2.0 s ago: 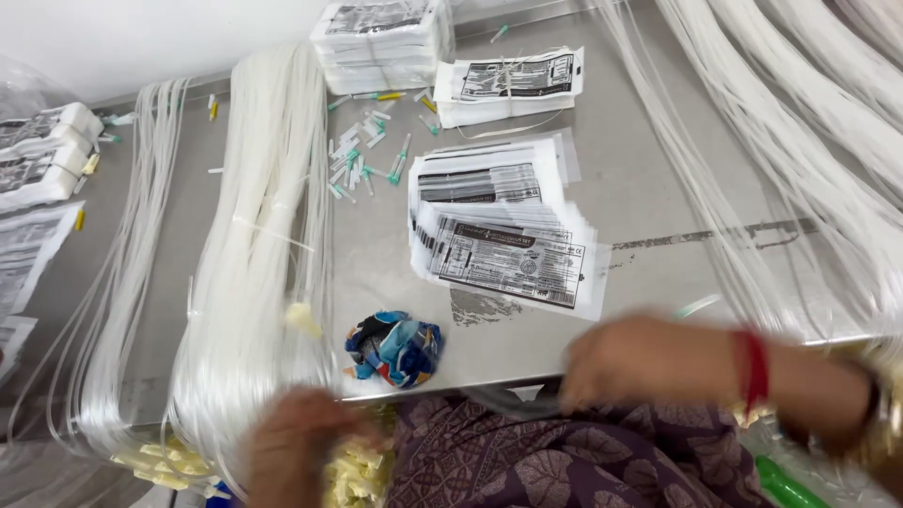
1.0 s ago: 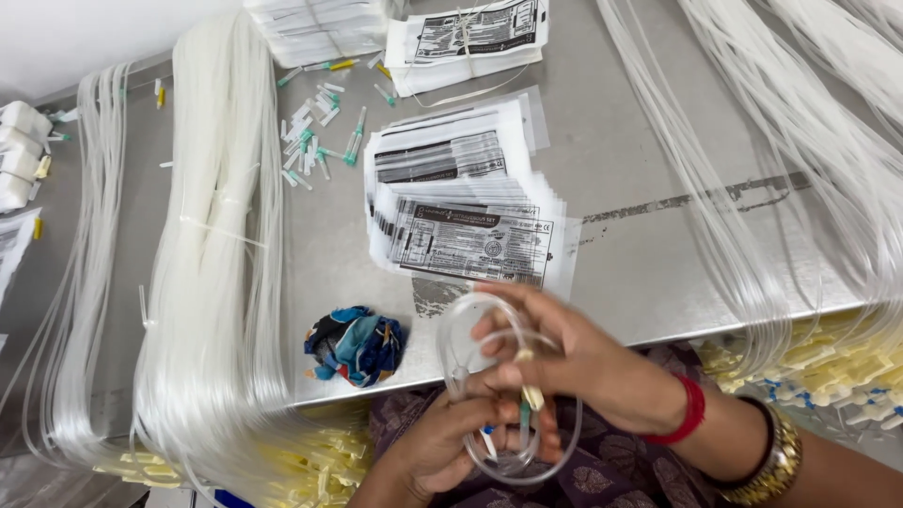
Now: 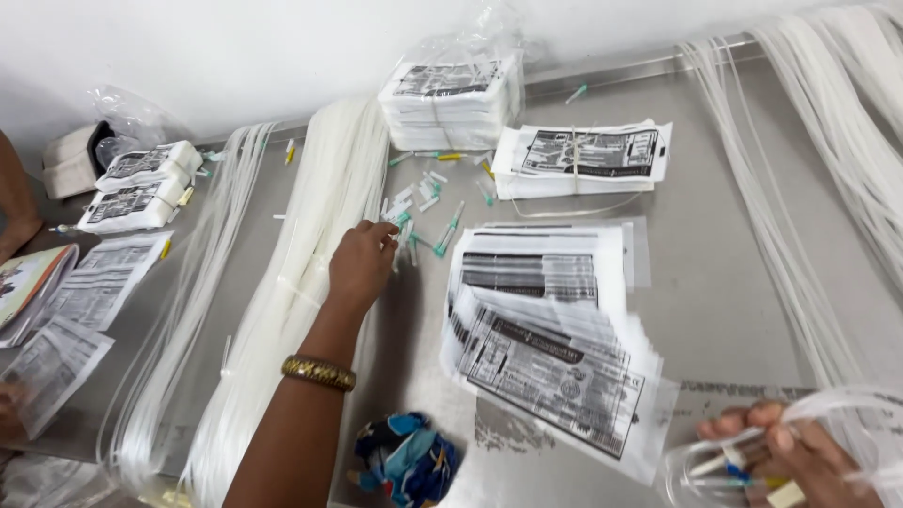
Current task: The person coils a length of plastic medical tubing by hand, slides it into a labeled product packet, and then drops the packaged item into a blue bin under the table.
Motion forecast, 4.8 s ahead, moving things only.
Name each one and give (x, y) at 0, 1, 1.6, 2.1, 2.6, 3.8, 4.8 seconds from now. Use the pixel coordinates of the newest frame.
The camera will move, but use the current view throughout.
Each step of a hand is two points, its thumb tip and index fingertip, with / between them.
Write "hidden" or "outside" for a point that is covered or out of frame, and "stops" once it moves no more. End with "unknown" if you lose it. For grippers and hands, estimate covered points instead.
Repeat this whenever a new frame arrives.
coiled clear medical tubing set: (783, 454) (815, 447) (819, 459) (823, 457) (802, 454) (764, 458) (758, 448)
blue patterned cloth: (406, 459) (406, 459) (406, 459) (406, 459) (406, 459) (406, 459) (396, 407)
small clear needle cap: (394, 237) (614, 430) (692, 485) (692, 483) (687, 493) hidden hidden
left hand: (393, 243)/(394, 233) (604, 448)/(599, 438) (688, 495)/(693, 474) (685, 491)/(683, 472) (680, 493)/(679, 470) (492, 481)/(495, 465) (426, 410)/(416, 352)
right hand: (768, 430)/(752, 420) (828, 410)/(794, 398) (827, 421)/(802, 405) (841, 428)/(814, 411) (812, 424)/(783, 413) (773, 424)/(750, 421) (755, 416)/(736, 411)

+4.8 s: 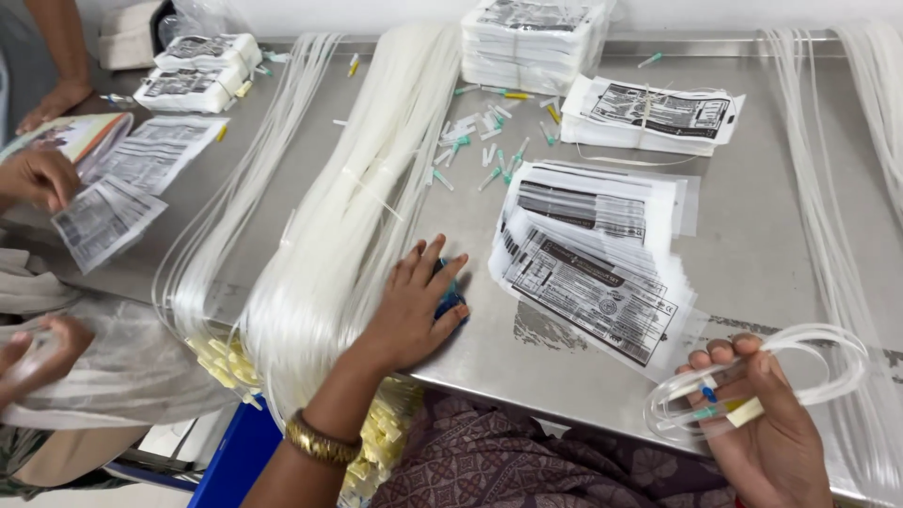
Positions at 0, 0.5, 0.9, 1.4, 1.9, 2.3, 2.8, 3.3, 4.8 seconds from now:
coiled clear medical tubing set: (755, 384) (750, 390) (742, 383) (742, 380) (753, 385) (744, 379) (847, 371) (854, 375) (772, 383)
blue patterned cloth: (446, 294) (429, 311) (455, 275) (460, 266) (456, 265) (449, 271) (447, 282) stops
printed product packet: (595, 296) (595, 296) (595, 296) (595, 296) (595, 296) (595, 296) (595, 296) (591, 290) (601, 354)
left hand: (463, 309)/(464, 256) (438, 279)/(434, 304) (449, 300)/(461, 261) (457, 285)/(459, 249) (462, 245)/(442, 263) (456, 278)/(454, 269) (549, 308)/(545, 293) (681, 371)/(645, 356) (700, 370)/(691, 376)
right hand: (760, 358)/(743, 352) (757, 366)/(735, 361) (746, 358)/(726, 351) (747, 353)/(727, 344) (754, 360)/(730, 356) (753, 352)/(733, 347) (870, 342)/(839, 334) (885, 351)/(840, 329) (757, 373)/(743, 320)

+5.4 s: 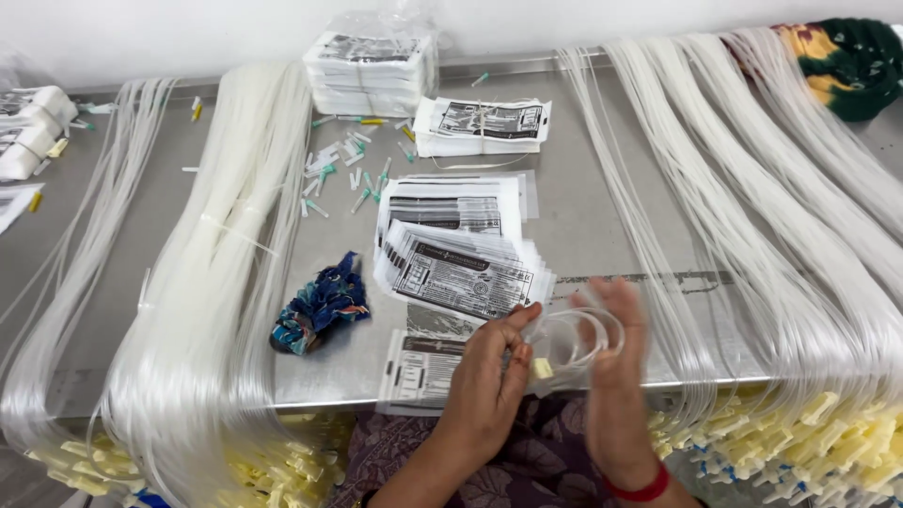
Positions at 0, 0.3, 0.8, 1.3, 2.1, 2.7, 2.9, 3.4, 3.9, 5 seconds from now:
coiled clear medical tubing set: (557, 347) (509, 377) (474, 451) hidden hidden hidden hidden hidden hidden hidden
printed product packet: (459, 370) (465, 398) (476, 452) hidden hidden hidden hidden hidden hidden hidden
coiled clear medical tubing set: hidden hidden hidden (691, 375) (443, 346) (354, 367) (414, 424) (412, 407) (422, 417) (499, 455)
left hand: (533, 347)/(528, 355) (540, 372)/(532, 376) (478, 491)/(464, 434) unknown
right hand: (591, 343)/(600, 290) (575, 367)/(558, 308) (493, 467)/(488, 451) (648, 416)/(647, 409) (614, 320)/(599, 319) (606, 292)/(595, 293) (507, 476)/(513, 469) (504, 436)/(506, 450) (507, 469)/(515, 461) (486, 399)/(480, 380)

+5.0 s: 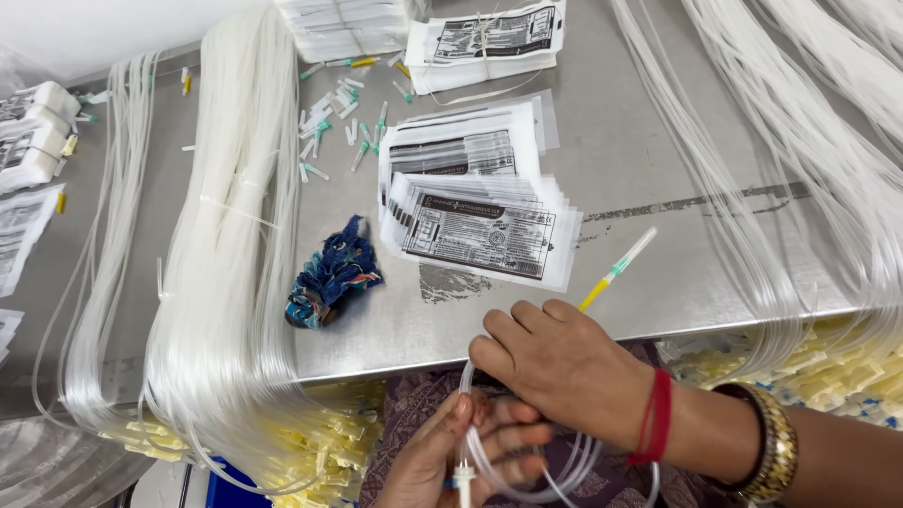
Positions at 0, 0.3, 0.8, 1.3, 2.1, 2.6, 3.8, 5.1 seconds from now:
coiled clear medical tubing set: (533, 430) (550, 431) (515, 380) (527, 371) (690, 231) (684, 227) (588, 285) hidden
printed product packet: (483, 236) (483, 236) (483, 236) (483, 236) (479, 217) (485, 219) (516, 293) hidden
left hand: (461, 395)/(492, 408) (469, 406)/(494, 421) (529, 421)/(521, 358) (528, 419)/(554, 397) (562, 262)/(529, 255) (547, 256)/(544, 253) (604, 307)/(602, 306) outside/(394, 477)
right hand: (512, 375)/(504, 355) (519, 354)/(482, 314) (519, 294)/(484, 325) (564, 372)/(531, 262) (718, 201)/(698, 193) (730, 196)/(699, 188) (658, 236)/(671, 179) unknown

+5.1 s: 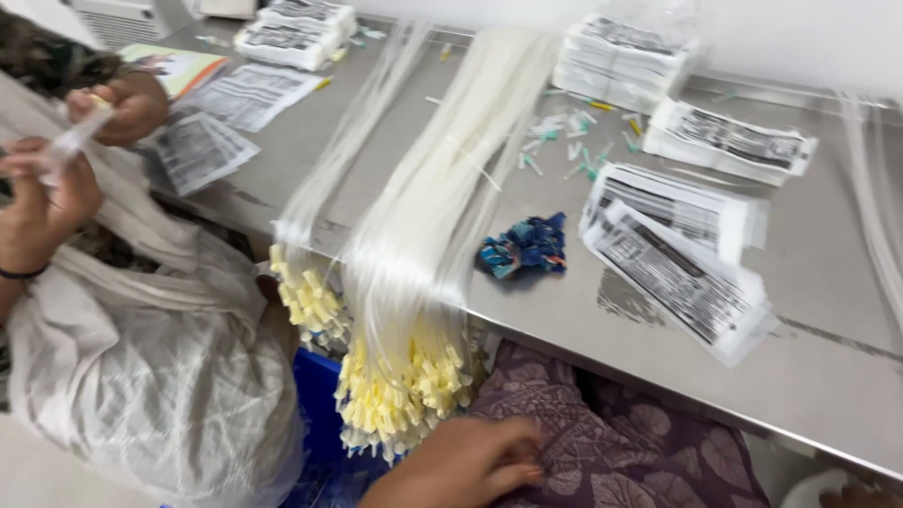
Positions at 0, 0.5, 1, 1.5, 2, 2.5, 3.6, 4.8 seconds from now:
coiled clear medical tubing set: hidden (707, 463) (591, 333) (574, 368) (466, 294) (479, 287) (690, 400) outside
left hand: (534, 481)/(534, 448) (666, 487)/(656, 460) (450, 367)/(474, 376) (479, 375)/(489, 406) (524, 357)/(539, 373) (438, 288)/(434, 316) (687, 447)/(686, 417) (738, 331)/(731, 325)

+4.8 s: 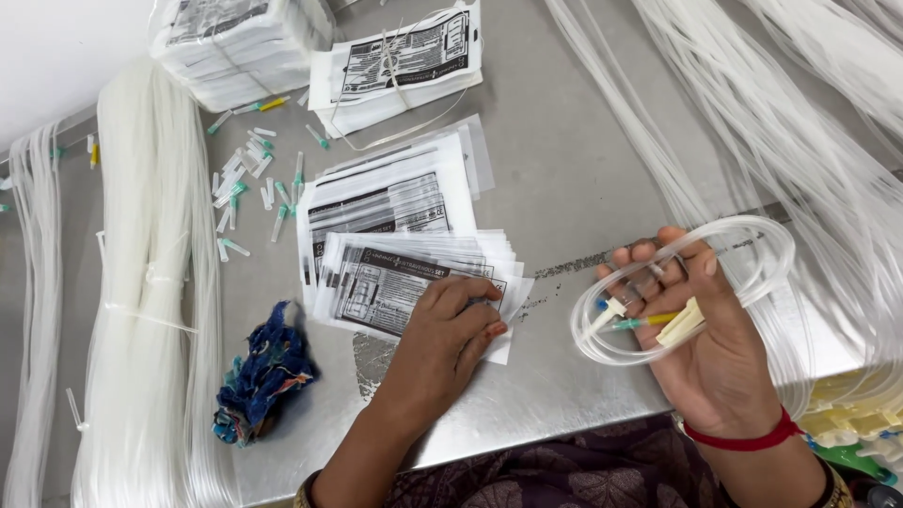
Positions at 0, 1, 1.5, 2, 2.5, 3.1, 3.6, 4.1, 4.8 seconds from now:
coiled clear medical tubing set: (683, 292) (604, 339) (625, 366) (690, 351) (659, 354) (637, 379) (630, 351) (639, 374) (629, 361)
printed product packet: (420, 296) (433, 353) (437, 367) (440, 345) (443, 345) (434, 384) (447, 405) stops
left hand: (502, 332)/(496, 326) (518, 367)/(521, 353) (536, 391)/(526, 353) (508, 372)/(504, 358) (526, 367)/(527, 354) (532, 395)/(533, 387) (520, 391)/(522, 384) (538, 396)/(537, 368) (540, 392)/(535, 380)
right hand: (710, 258)/(666, 236) (633, 309)/(575, 275) (678, 341)/(598, 294) (716, 313)/(668, 305) (679, 320)/(644, 310) (668, 348)/(599, 320) (628, 314)/(612, 309) (650, 342)/(615, 321) (608, 337)/(601, 318)

